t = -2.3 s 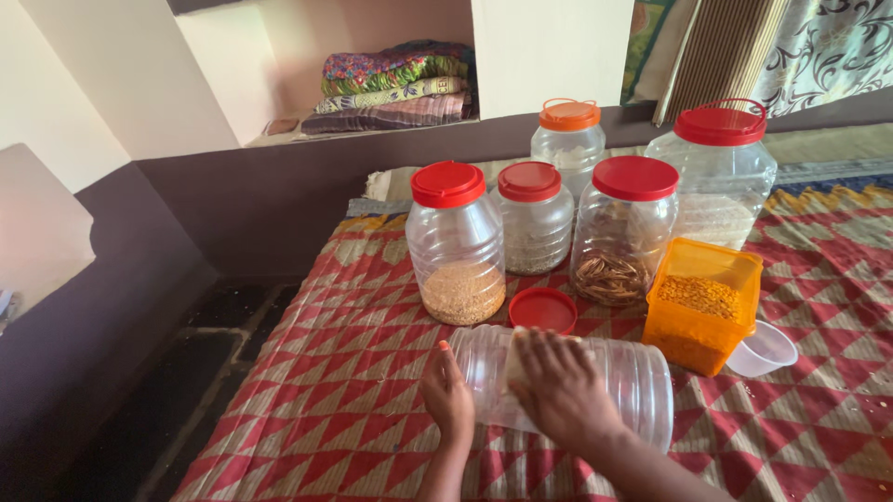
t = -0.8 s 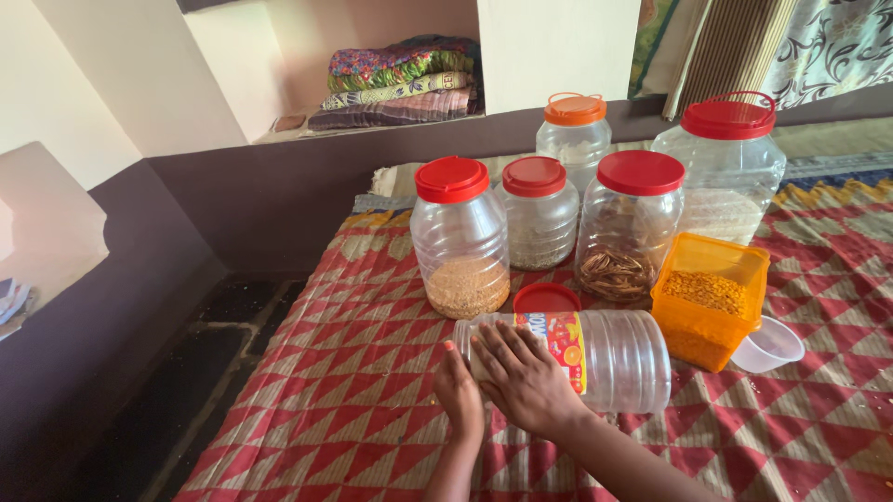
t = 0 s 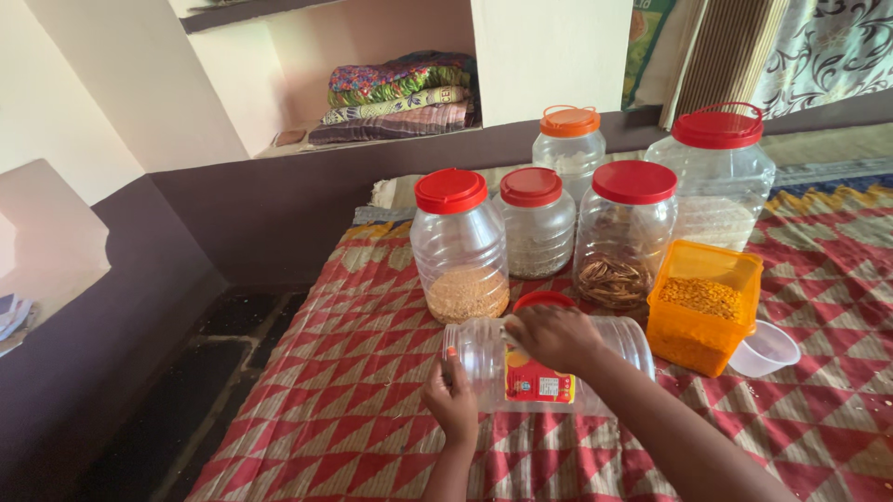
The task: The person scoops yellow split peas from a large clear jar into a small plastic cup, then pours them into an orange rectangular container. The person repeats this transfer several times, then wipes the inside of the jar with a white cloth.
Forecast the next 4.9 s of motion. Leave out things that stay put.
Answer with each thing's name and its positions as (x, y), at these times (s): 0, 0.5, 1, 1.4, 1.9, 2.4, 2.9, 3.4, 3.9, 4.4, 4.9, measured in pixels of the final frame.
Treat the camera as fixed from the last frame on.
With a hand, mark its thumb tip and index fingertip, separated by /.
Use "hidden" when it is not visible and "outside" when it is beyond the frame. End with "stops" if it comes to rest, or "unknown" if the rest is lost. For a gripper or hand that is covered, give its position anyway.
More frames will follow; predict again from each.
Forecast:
empty clear plastic jar with colorful label: (548, 364) (543, 381) (524, 387) (521, 389) (525, 378) (526, 381) (529, 383) (526, 379) (529, 383) (526, 381) (534, 378)
white cloth: (513, 335) (583, 373) (571, 398) (571, 373) (563, 330) (589, 393) (568, 339) (566, 383) (558, 335) (582, 396) (628, 352)
left hand: (454, 354)/(460, 379) (439, 337)/(444, 361) (518, 359)/(500, 336) (538, 366)/(497, 333) (534, 367)/(495, 337) (539, 369)/(507, 328) (537, 375)/(506, 338) (533, 377)/(506, 339) (533, 381)/(508, 342) (530, 376)/(507, 345) (532, 370)/(509, 341)
right hand: (508, 326)/(521, 319) (579, 388)/(589, 336) (570, 433)/(562, 373) (567, 398)/(564, 345) (563, 344)/(565, 329) (577, 433)/(571, 374) (570, 342)/(575, 330) (565, 409)/(560, 358) (569, 348)/(556, 331) (582, 424)/(567, 376) (638, 369)/(627, 351)

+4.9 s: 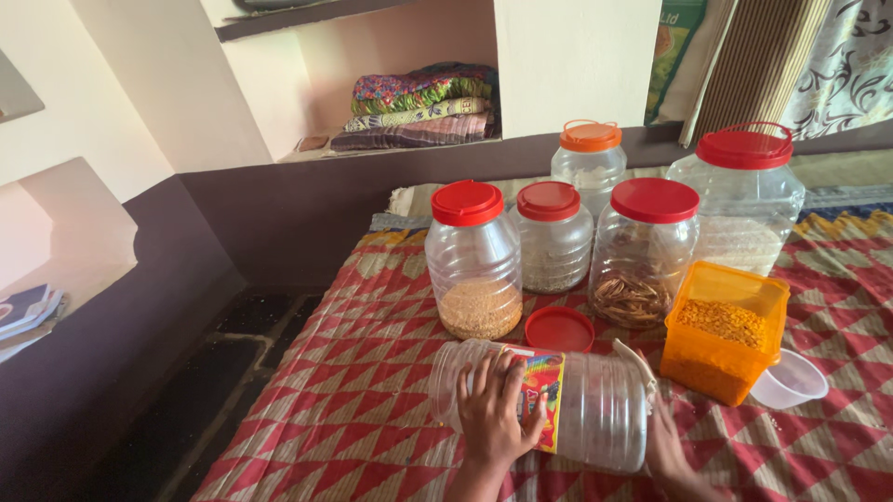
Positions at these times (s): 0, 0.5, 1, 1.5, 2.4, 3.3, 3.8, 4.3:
empty clear plastic jar with colorful label: (541, 403) (542, 409) (537, 409) (507, 396) (581, 401) (562, 389) (548, 394) (536, 393)
white cloth: (642, 379) (649, 424) (641, 443) (587, 477) (620, 443) (676, 411) (656, 414) (651, 418)
left hand: (540, 395)/(517, 363) (533, 392)/(518, 363) (532, 391)/(514, 362) (481, 362)/(433, 338) (591, 452)/(514, 329) (602, 453)/(593, 366) (546, 428)/(608, 384) (533, 419)/(608, 396)
right hand: (652, 398)/(640, 378) (631, 432)/(624, 412) (612, 458)/(632, 416) (610, 482)/(602, 465) (629, 441)/(614, 429) (693, 414)/(672, 404) (687, 441)/(669, 401) (664, 449)/(662, 408)

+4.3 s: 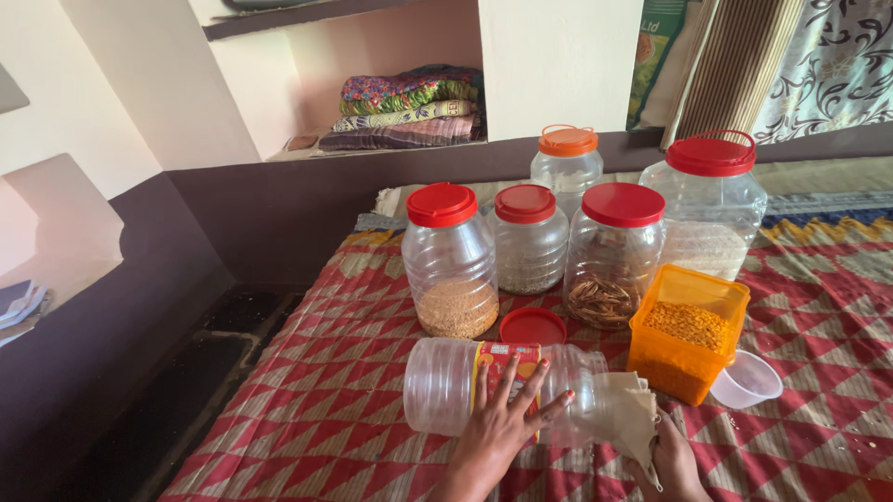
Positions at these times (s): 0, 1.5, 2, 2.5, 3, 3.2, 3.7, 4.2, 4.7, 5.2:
empty clear plastic jar with colorful label: (505, 390) (489, 411) (493, 415) (490, 412) (493, 402) (491, 390) (484, 414) (491, 398) (478, 411) (477, 403)
white cloth: (622, 416) (582, 422) (571, 370) (586, 402) (566, 358) (574, 358) (585, 426) (577, 373) (566, 397) (567, 387)
left hand: (502, 416)/(573, 393) (535, 472)/(546, 368) (524, 441)/(541, 369) (546, 453)/(536, 365) (545, 445)/(541, 373) (563, 450)/(539, 379) (552, 430)/(505, 356) (557, 440)/(512, 367) (532, 400)/(506, 370) (518, 401)/(489, 357)
right hand: (634, 445)/(634, 405) (599, 443)/(598, 413) (577, 359)/(584, 348) (595, 423)/(602, 393) (572, 342)/(568, 341) (580, 358)/(595, 332) (587, 424)/(582, 391) (578, 355)/(583, 338) (573, 391)/(593, 348) (571, 374)/(582, 354)

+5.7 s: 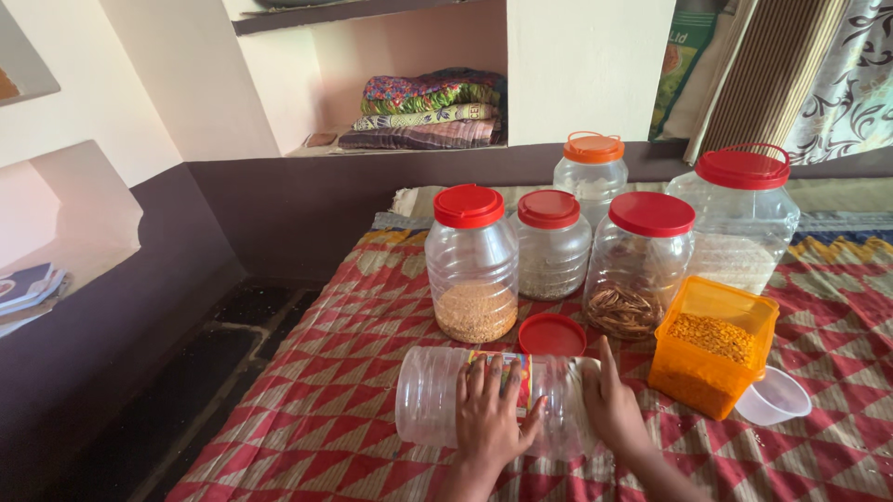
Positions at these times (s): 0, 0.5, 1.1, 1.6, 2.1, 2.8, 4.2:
white cloth: (587, 386) (591, 431) (588, 415) (589, 453) (598, 429) (579, 455) (578, 471)
left hand: (542, 399)/(513, 362) (542, 394)/(512, 360) (539, 401)/(513, 361) (540, 405)/(514, 364) (543, 403)/(519, 363) (533, 399)/(516, 364) (573, 423)/(537, 376)
right hand: (589, 379)/(610, 344) (601, 425)/(612, 403) (594, 403)/(602, 391) (593, 454)/(609, 420) (596, 416)/(590, 403) (599, 436)/(577, 426) (586, 451)/(583, 428)

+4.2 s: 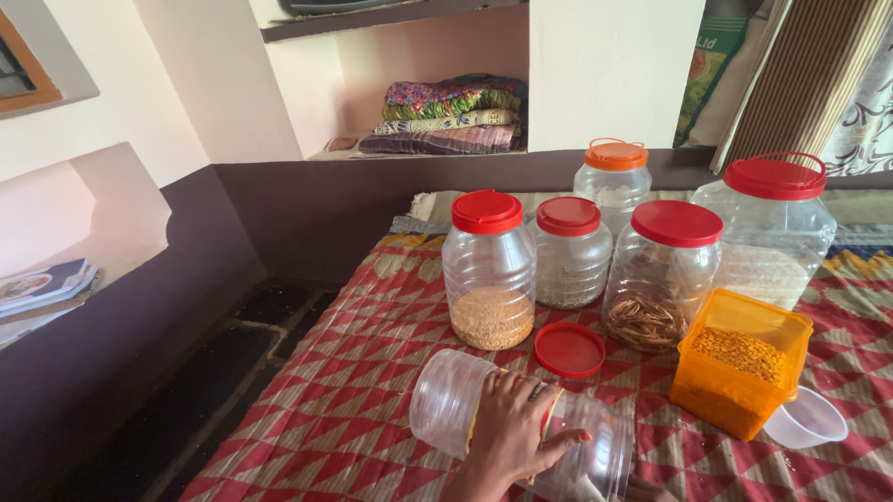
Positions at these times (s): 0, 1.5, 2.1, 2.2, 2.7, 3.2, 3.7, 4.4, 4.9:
empty clear plastic jar with colorful label: (519, 425) (534, 424) (540, 429) (543, 428) (556, 430) (536, 434) (542, 430) (549, 427) (557, 427)
white cloth: (592, 488) (597, 501) (619, 493) (625, 490) (653, 464) (622, 489) outside (616, 473) (572, 500)
left hand: (588, 439)/(551, 388) (575, 430)/(553, 381) (582, 428)/(554, 382) (585, 432)/(555, 383) (600, 460)/(578, 396) (577, 427)/(559, 392) (587, 449)/(560, 384) (581, 468)/(563, 395) (575, 466)/(571, 394)
right hand: (601, 467)/(598, 443) outside/(597, 483) outside/(604, 476) (619, 500)/(608, 479) (664, 459)/(647, 445) (619, 482)/(613, 457) outside/(592, 476) (633, 484)/(617, 462) outside

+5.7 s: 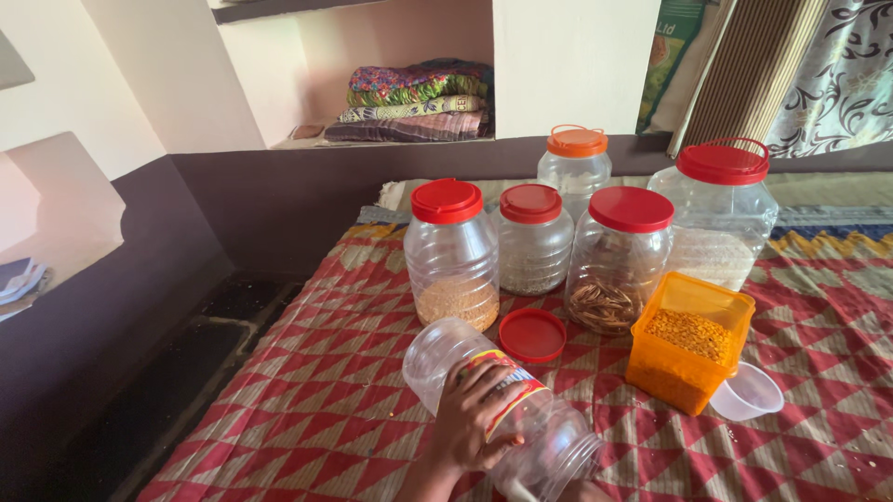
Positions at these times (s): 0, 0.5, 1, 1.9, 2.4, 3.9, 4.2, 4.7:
empty clear plastic jar with colorful label: (500, 406) (495, 401) (492, 401) (497, 393) (509, 394) (451, 396) (442, 400) (441, 393)
white cloth: (519, 488) (517, 475) (531, 473) (577, 461) (571, 429) (491, 393) (476, 401) (424, 385)
left hand: (524, 436)/(522, 382) (523, 431)/(516, 375) (520, 429)/(511, 371) (521, 456)/(524, 376) (542, 461)/(526, 377) (448, 387)/(442, 400) (423, 381)/(433, 396) (392, 351)/(401, 382)
right hand: (549, 463)/(543, 441) (554, 455)/(552, 427) (552, 465)/(549, 433) (558, 469)/(545, 434) (584, 437)/(587, 394) (508, 449)/(500, 390) (489, 376)/(505, 338) (424, 394)/(447, 323)

